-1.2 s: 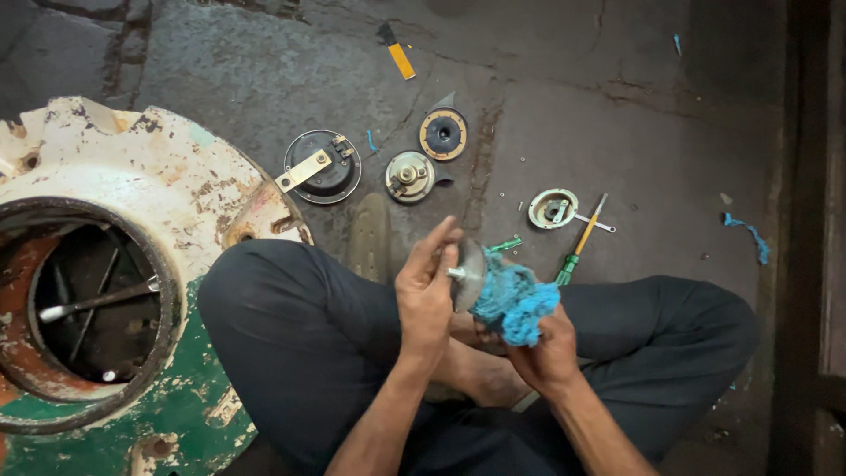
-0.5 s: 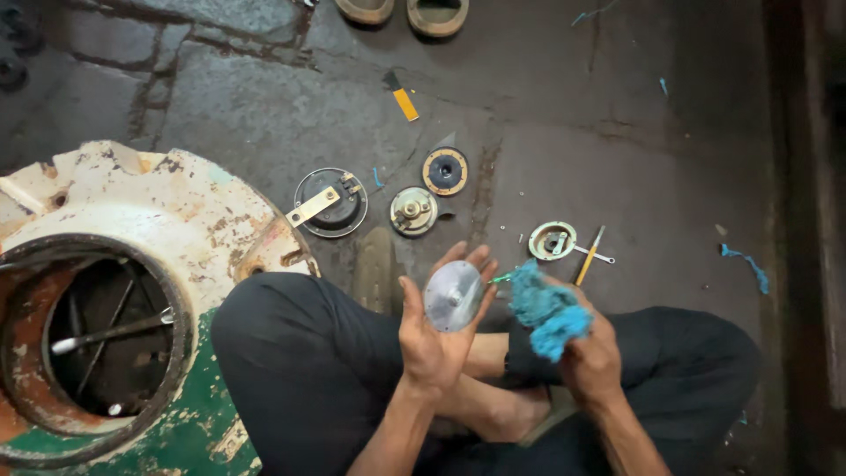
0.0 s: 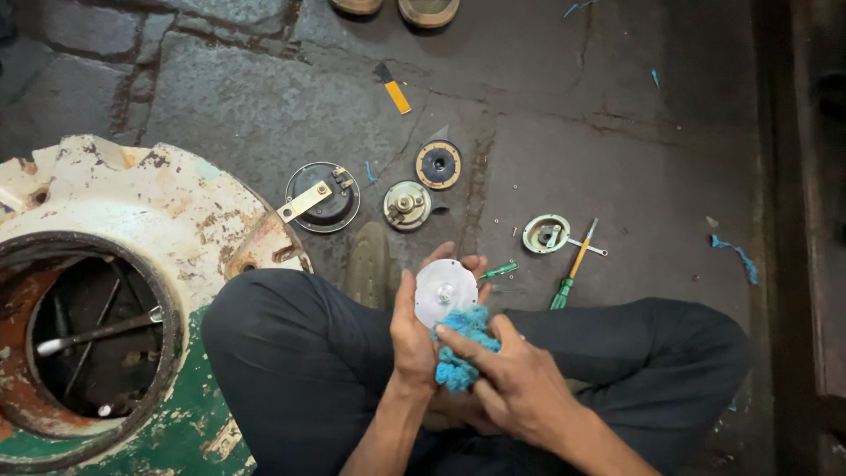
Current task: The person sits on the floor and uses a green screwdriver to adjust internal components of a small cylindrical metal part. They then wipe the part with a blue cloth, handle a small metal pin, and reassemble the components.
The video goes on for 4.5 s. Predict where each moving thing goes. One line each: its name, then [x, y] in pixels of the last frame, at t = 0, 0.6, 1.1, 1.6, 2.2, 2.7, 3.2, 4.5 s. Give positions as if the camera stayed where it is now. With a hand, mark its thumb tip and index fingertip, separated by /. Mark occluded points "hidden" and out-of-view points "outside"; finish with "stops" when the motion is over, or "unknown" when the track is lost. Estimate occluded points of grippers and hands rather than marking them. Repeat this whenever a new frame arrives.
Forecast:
blue cloth: [463, 346] [642, 271] [657, 272] stops
silver disc with center pin: [446, 292] [433, 297] [458, 316] [450, 318] [453, 319] [466, 295] [487, 305] [506, 332]
round metal horn housing: [545, 234] [545, 234] [545, 234] [545, 234] [551, 250] [473, 344] [492, 357] [484, 331]
left hand: [405, 273]/[452, 249] [388, 275]/[443, 251] [441, 280]/[476, 273] [458, 297]/[467, 282] [442, 293]/[457, 282] [438, 291]/[469, 272] [463, 299]/[507, 302] [451, 293]/[494, 291]
right hand: [483, 375]/[445, 329] [657, 303]/[638, 258] [563, 317]/[553, 274] [572, 248]/[579, 236] [565, 246]/[567, 241] [498, 330]/[488, 309] [529, 310]/[524, 287] [522, 332]/[525, 322]

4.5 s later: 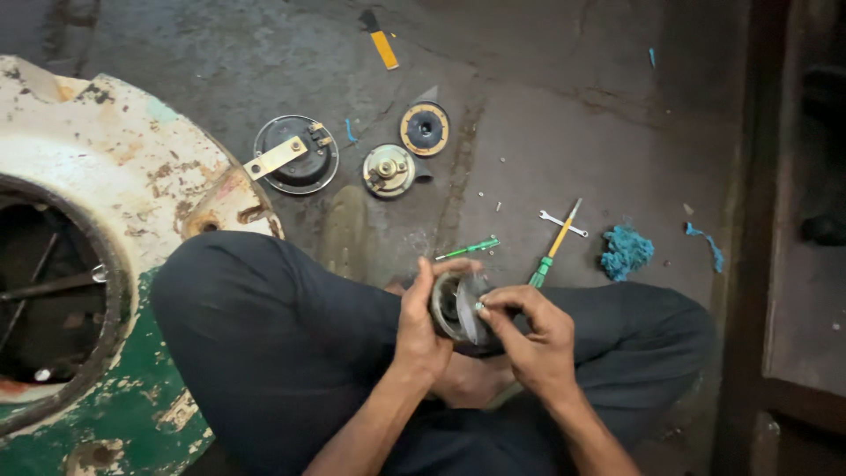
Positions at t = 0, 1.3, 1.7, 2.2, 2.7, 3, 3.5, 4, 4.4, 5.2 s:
silver disc with center pin: [472, 307] [535, 242] [541, 211] stops
round metal horn housing: [451, 305] [458, 295] [446, 291] [424, 298] [221, 366] [190, 370] [217, 374] [228, 371] [219, 374] [217, 366]
small flat gray strip: [490, 268] [490, 268] [490, 268] [474, 281] [456, 296] [367, 306] hidden hidden hidden [516, 305]
left hand: [419, 262]/[464, 263] [429, 265]/[452, 258] [433, 270]/[435, 249] [409, 279]/[414, 250] [292, 356]/[152, 312] [252, 353]/[111, 319] [287, 370]/[176, 333] [282, 362]/[193, 326] [283, 372]/[190, 350] [263, 362]/[197, 336]
right hand: [490, 309]/[494, 300] [550, 247]/[559, 241] [553, 214]/[558, 202] [486, 279]/[481, 261] [457, 284]/[451, 275] [384, 289]/[376, 290] [297, 328]/[293, 324] [282, 330]/[294, 333] [288, 331]/[298, 336] [534, 260]/[519, 251]

